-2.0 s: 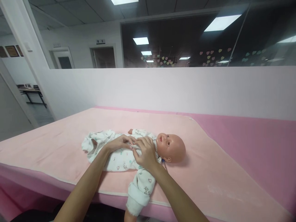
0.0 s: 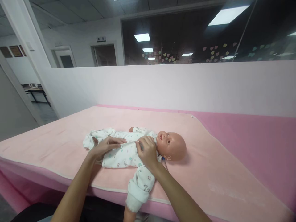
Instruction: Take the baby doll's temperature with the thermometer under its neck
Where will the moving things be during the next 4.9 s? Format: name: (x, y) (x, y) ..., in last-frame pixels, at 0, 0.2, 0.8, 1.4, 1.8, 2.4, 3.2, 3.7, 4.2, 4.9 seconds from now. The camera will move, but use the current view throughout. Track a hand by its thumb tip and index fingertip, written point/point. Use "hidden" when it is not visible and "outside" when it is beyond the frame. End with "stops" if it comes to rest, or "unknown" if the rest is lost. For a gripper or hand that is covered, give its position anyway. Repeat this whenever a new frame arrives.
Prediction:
white patterned baby onesie: (126, 155) (126, 154) (126, 156) (126, 155) (126, 154) (126, 155) (126, 155) (126, 155) (126, 155) (132, 155)
left hand: (121, 145)/(124, 145) (120, 143)/(120, 145) (121, 146)/(122, 143) (122, 149)/(121, 147) (121, 145)/(122, 144) (122, 147)/(122, 144) (122, 147)/(124, 139) (121, 147)/(125, 135) (121, 145)/(124, 138) (151, 133)/(152, 132)
right hand: (138, 141)/(138, 145) (138, 141)/(137, 145) (137, 141)/(138, 145) (138, 141)/(138, 146) (138, 141)/(139, 146) (138, 142)/(138, 146) (138, 141)/(138, 146) (138, 141)/(138, 146) (138, 141)/(137, 144) (175, 181)/(173, 182)

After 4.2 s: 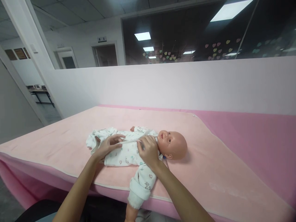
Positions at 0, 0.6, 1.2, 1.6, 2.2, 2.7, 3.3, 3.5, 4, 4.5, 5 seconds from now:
thermometer with blue tip: (167, 163) (168, 168) (173, 166) (169, 158) (179, 143) (184, 150) (174, 167) (168, 168) (164, 166) (163, 163) (163, 160)
white patterned baby onesie: (128, 154) (134, 154) stops
left hand: (123, 144)/(125, 137) (152, 132)/(153, 131) (151, 140)/(153, 138) (150, 141)/(153, 139) (147, 136)/(150, 135) (148, 140)/(152, 138) (149, 135)/(151, 136) (147, 133)/(150, 136) (145, 135)/(149, 137) (144, 137)/(147, 137) (148, 138)/(149, 139)
right hand: (139, 140)/(138, 143) (176, 179)/(175, 181) (184, 163)/(185, 176) (177, 147)/(183, 163) (183, 129)/(199, 148) (183, 141)/(197, 158) (187, 159)/(195, 178) (178, 166)/(181, 178) (171, 171)/(171, 180) (159, 151)/(159, 153) (149, 143)/(144, 141)

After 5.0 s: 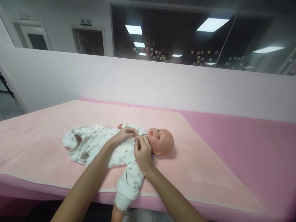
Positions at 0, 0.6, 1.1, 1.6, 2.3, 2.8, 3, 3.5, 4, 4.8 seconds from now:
right hand: (138, 140)/(134, 139) (138, 140)/(137, 137) (141, 140)/(139, 135) (141, 139)/(139, 135) (141, 140)/(136, 138) (141, 139)/(138, 136) stops

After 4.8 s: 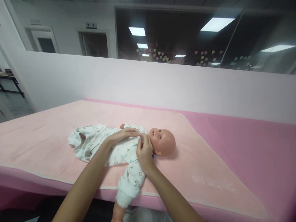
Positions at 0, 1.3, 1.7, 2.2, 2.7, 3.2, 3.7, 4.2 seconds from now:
left hand: (138, 134)/(141, 135) (124, 145)/(129, 138) (124, 147)/(130, 138) (125, 147)/(131, 139) (125, 147)/(133, 137) (125, 146)/(131, 137) (125, 144)/(130, 139) (126, 143)/(129, 139)
right hand: (141, 138)/(138, 135) (129, 141)/(127, 141) (130, 140)/(128, 141) (131, 140)/(127, 140) (131, 141)/(127, 139) (131, 141)/(128, 141) (128, 142)/(127, 140) (128, 142)/(126, 139)

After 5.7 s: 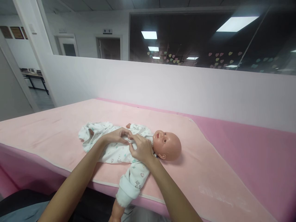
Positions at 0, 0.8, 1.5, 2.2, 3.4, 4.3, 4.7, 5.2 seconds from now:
white patterned baby onesie: (119, 152) (119, 152) (120, 152) (119, 153) (120, 152) (115, 152) stops
left hand: (130, 144)/(132, 140) (130, 144)/(133, 140) (130, 143)/(132, 140) (129, 145)/(132, 139) (130, 138)/(135, 132) (116, 147)/(123, 140) (116, 145)/(120, 141) (117, 144)/(119, 141)
right hand: (131, 143)/(129, 136) (131, 142)/(129, 136) (134, 140)/(129, 137) (133, 143)/(129, 139) (130, 141)/(129, 134) (119, 144)/(118, 138) (120, 143)/(120, 141) (120, 142)/(120, 142)

